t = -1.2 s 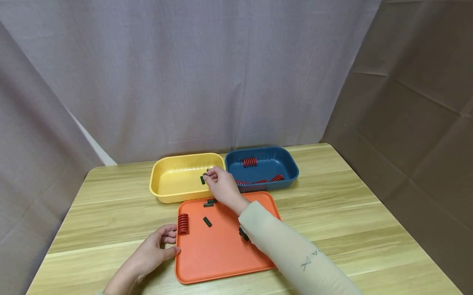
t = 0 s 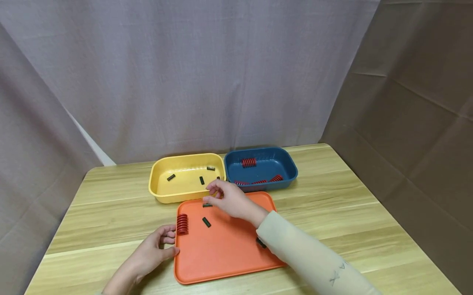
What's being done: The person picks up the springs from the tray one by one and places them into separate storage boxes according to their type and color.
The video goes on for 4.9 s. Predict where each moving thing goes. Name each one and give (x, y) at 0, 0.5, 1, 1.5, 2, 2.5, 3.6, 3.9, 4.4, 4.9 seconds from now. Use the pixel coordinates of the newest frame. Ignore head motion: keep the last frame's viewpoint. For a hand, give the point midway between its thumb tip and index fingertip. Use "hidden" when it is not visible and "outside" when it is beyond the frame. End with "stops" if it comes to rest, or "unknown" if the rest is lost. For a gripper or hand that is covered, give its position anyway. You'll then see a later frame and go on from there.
small dark green spring: (206, 222) (206, 222) (206, 221) (206, 221) (206, 218) (205, 200) (209, 179) (214, 186) hidden hidden
right hand: (213, 195) (213, 218) (213, 223) (213, 222) (213, 219) (211, 201) (216, 178) (216, 179) (212, 190) (201, 210)

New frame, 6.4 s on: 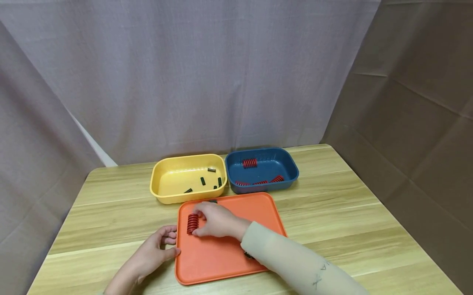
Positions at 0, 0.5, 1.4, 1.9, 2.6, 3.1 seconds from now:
large red spring: (193, 224) (214, 210) (257, 169) (255, 170) stops
right hand: (201, 223) (223, 209) (264, 171) unknown

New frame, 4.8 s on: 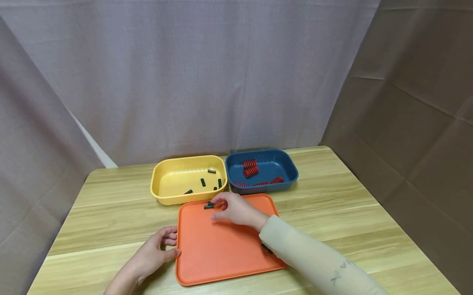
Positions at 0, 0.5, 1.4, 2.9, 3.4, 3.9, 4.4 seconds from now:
small dark green spring: (208, 207) (208, 207) (203, 216) (209, 194) (210, 178) (183, 176) (183, 176)
right hand: (219, 209) (215, 211) (213, 218) (214, 195) (216, 178) (215, 173) (213, 180)

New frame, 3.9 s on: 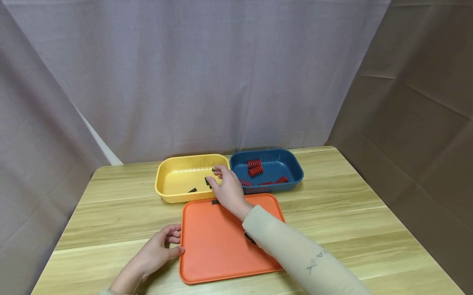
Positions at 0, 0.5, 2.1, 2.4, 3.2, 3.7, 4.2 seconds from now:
small dark green spring: (216, 202) (216, 202) (216, 203) (215, 203) (217, 215) (217, 216) (215, 222)
right hand: (219, 172) (217, 180) (223, 208) (221, 208) (227, 216) (227, 217) (226, 221)

